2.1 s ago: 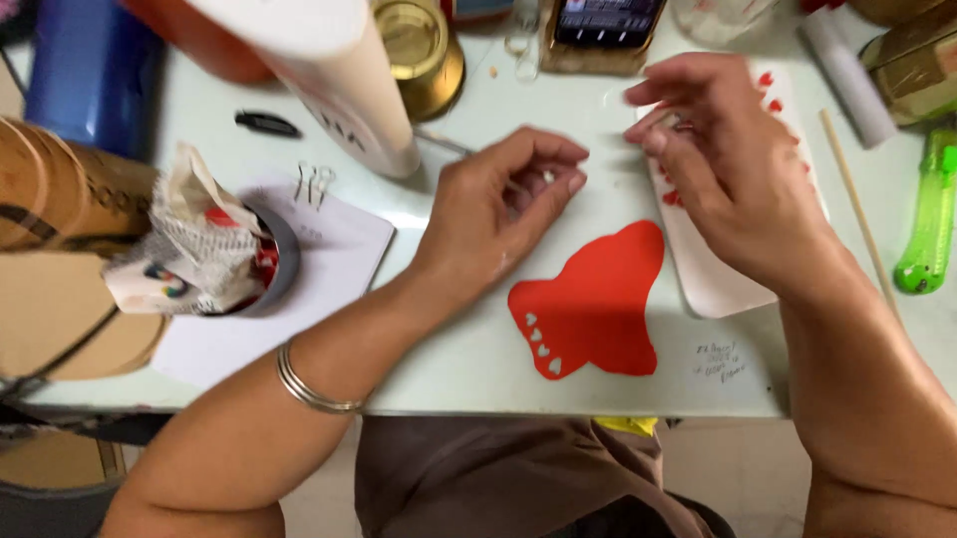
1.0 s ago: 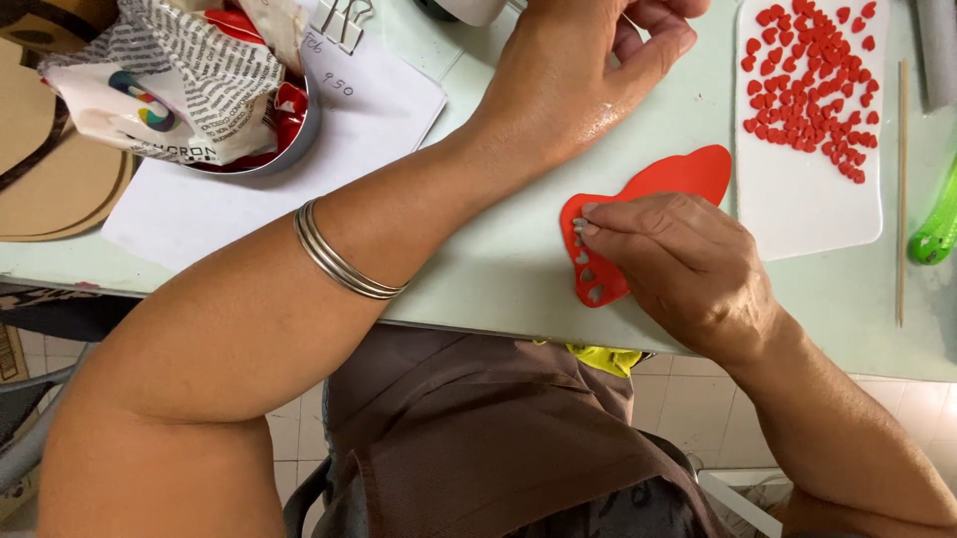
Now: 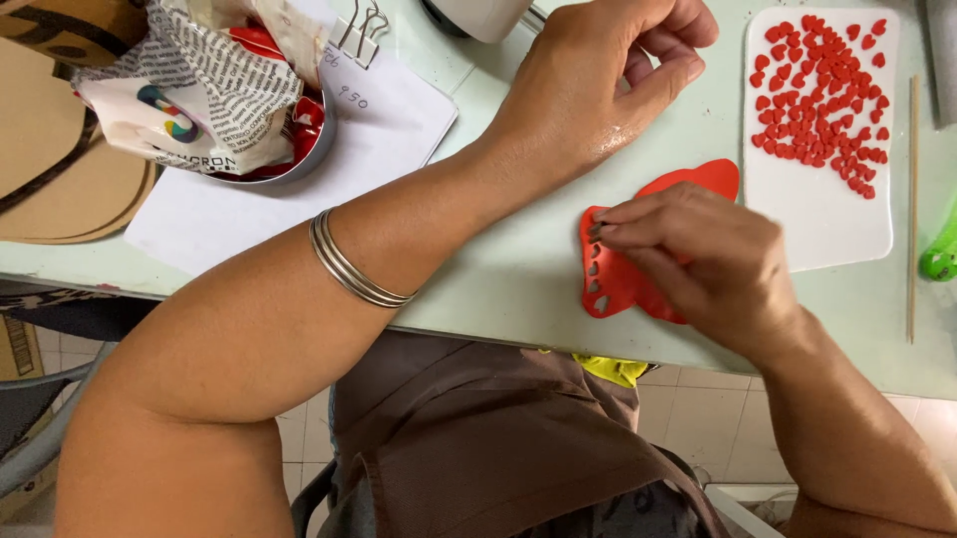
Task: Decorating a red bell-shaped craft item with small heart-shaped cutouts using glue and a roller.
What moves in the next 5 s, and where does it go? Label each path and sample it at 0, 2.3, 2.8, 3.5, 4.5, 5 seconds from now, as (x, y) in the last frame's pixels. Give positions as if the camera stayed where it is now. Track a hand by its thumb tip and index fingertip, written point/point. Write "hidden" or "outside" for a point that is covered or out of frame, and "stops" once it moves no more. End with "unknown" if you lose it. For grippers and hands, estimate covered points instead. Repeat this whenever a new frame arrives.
small metal heart cutter: (595, 232) hidden (767, 122) (749, 121) hidden hidden
small red heart cutout: hidden hidden hidden (727, 115) (785, 167) (780, 180)
right hand: (623, 242)/(607, 236) (905, 375)/(838, 378) (801, 130)/(809, 100) (765, 124)/(738, 103) (813, 165)/(801, 165) (820, 178)/(803, 171)

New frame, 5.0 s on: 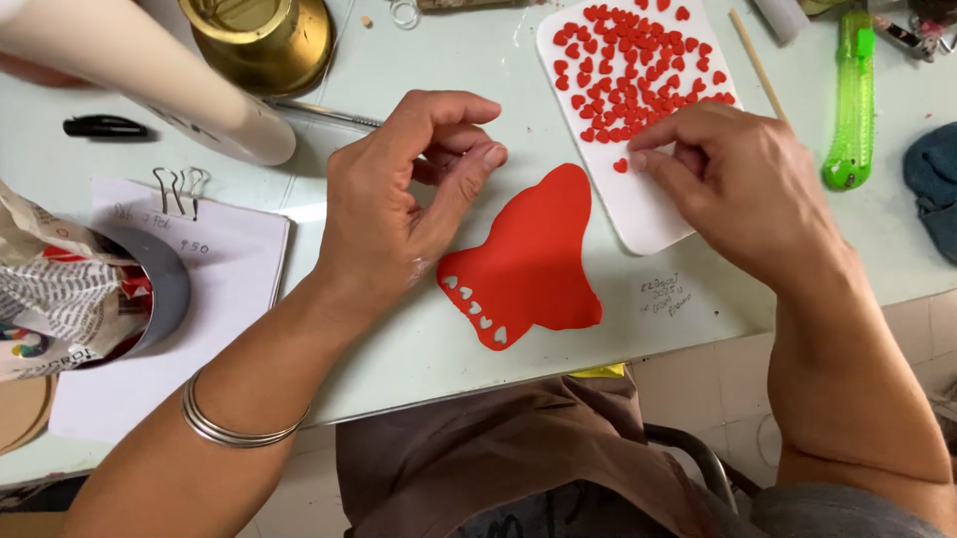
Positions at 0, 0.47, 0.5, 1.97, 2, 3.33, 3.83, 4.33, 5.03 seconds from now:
left hand: (493, 155)/(488, 117) (459, 124)/(451, 103) (458, 123)/(450, 113) (434, 111)/(431, 129) (434, 110)/(433, 129) unknown
right hand: (646, 157)/(634, 153) (557, 231)/(542, 229) (547, 233)/(526, 231) (458, 271)/(425, 258) (457, 274)/(427, 261) (843, 208)/(827, 134) (695, 295)/(738, 241) (682, 336)/(684, 308) (519, 144)/(516, 113)

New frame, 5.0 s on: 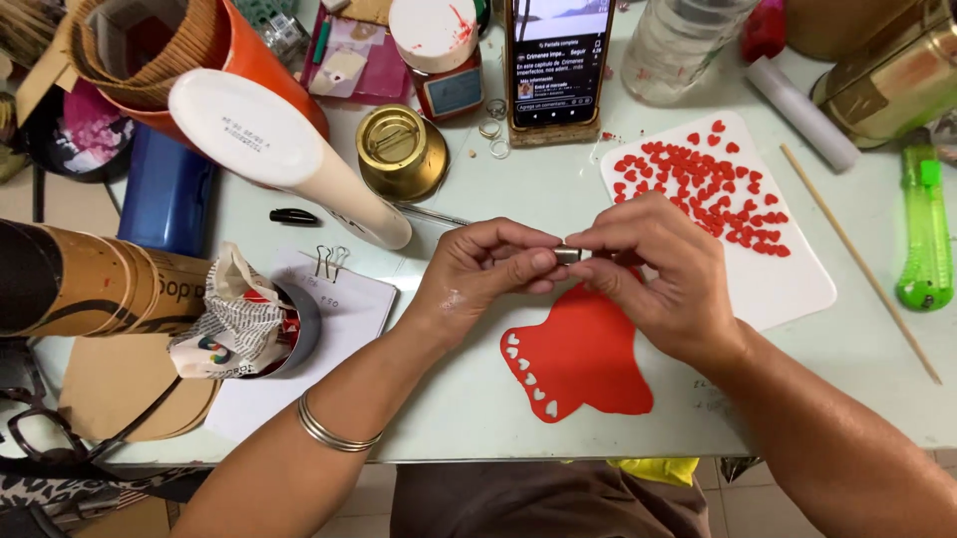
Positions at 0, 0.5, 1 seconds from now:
small metal heart cutter: (568, 256) (576, 257) (618, 229)
right hand: (576, 259)/(576, 237) (592, 261)/(588, 238) (633, 230)/(608, 220)

